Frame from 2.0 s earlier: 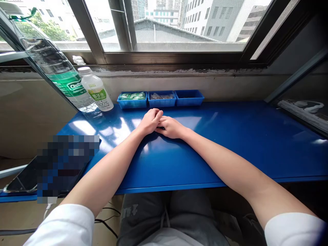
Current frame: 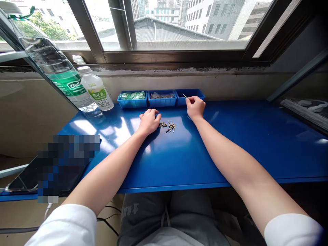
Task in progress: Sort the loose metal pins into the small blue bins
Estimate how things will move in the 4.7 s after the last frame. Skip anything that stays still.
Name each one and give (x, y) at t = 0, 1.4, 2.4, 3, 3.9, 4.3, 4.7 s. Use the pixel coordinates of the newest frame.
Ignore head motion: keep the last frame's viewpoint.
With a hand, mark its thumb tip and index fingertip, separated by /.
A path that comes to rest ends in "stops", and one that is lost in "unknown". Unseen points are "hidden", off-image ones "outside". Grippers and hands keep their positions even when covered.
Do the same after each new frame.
right hand: (187, 98)/(186, 100) (166, 119)/(164, 113) (154, 130)/(152, 130) (155, 128)/(153, 130) (163, 115)/(162, 115) (162, 116)/(162, 113) (165, 113)/(165, 113)

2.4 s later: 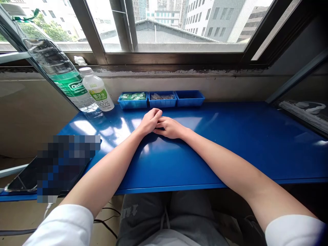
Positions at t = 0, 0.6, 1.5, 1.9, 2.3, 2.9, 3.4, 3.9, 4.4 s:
thin metal pin: hidden hidden hidden hidden (162, 113) (163, 113) (164, 110) (195, 97) (197, 98)
left hand: (161, 111)/(162, 113) (163, 112)/(164, 113) (161, 111)/(162, 117) (162, 113)/(162, 119) (158, 111)/(160, 113) (160, 111)/(160, 114) (160, 110)/(159, 117) (162, 115)/(160, 118) (162, 116)/(161, 120)
right hand: (154, 131)/(152, 131) (155, 128)/(153, 131) (163, 116)/(162, 116) (162, 116)/(162, 114) (165, 114)/(165, 114) (167, 114)/(166, 115) (169, 111)/(168, 113) (197, 100)/(195, 102) (197, 100)/(197, 103)

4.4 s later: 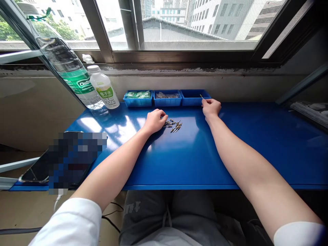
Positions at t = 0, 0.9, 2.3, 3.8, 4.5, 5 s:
thin metal pin: hidden hidden hidden (170, 116) (175, 107) (199, 98)
left hand: (167, 115)/(166, 118) (166, 117)/(166, 119) (170, 121)/(171, 121) (167, 115)/(168, 116) (167, 115)/(167, 111) (166, 117)/(166, 116)

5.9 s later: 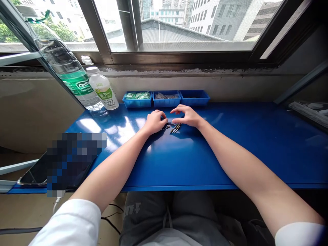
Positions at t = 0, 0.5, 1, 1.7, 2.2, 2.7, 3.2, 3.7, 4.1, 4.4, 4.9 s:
thin metal pin: hidden hidden hidden hidden hidden hidden (170, 115) (194, 96) (195, 98) hidden hidden
left hand: (167, 119)/(166, 120) (165, 118)/(166, 120) (166, 119)/(166, 120) (168, 120)/(166, 122) (168, 117)/(168, 121) (169, 116)/(169, 121) (167, 114)/(166, 118) (169, 114)/(168, 113) (170, 115)/(168, 115) stops
right hand: (172, 122)/(171, 115) (170, 125)/(169, 124) (171, 125)/(170, 126) (170, 125)/(169, 127) (171, 119)/(170, 120) (169, 121)/(169, 120) (172, 117)/(172, 117) (195, 100)/(194, 102) (196, 100)/(196, 104) (194, 98)/(193, 100) (176, 121)/(174, 116)

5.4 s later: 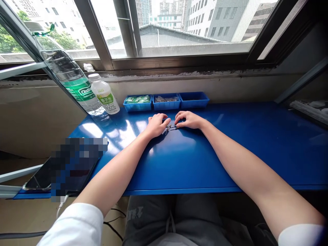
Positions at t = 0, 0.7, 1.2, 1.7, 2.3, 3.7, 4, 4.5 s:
thin metal pin: hidden hidden hidden (169, 117) (187, 100) hidden hidden hidden
right hand: (176, 127)/(174, 125) (171, 123)/(171, 116) (169, 122)/(165, 117) (172, 118)/(171, 119) (188, 103)/(188, 106) (180, 111)/(180, 109) (172, 129)/(171, 123) (172, 125)/(173, 125)

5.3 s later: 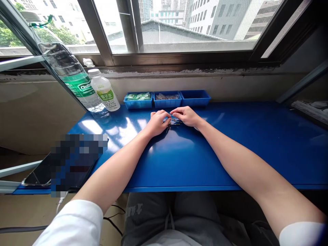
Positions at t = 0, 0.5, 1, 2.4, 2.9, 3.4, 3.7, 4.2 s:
thin metal pin: hidden hidden hidden (194, 98) (190, 105) (185, 112) hidden hidden
right hand: (172, 114)/(170, 116) (172, 113)/(173, 116) (172, 109)/(175, 111) (196, 99)/(196, 103) (191, 98)/(191, 97) (188, 104)/(186, 101) (183, 111)/(182, 109) (179, 112)/(181, 108)

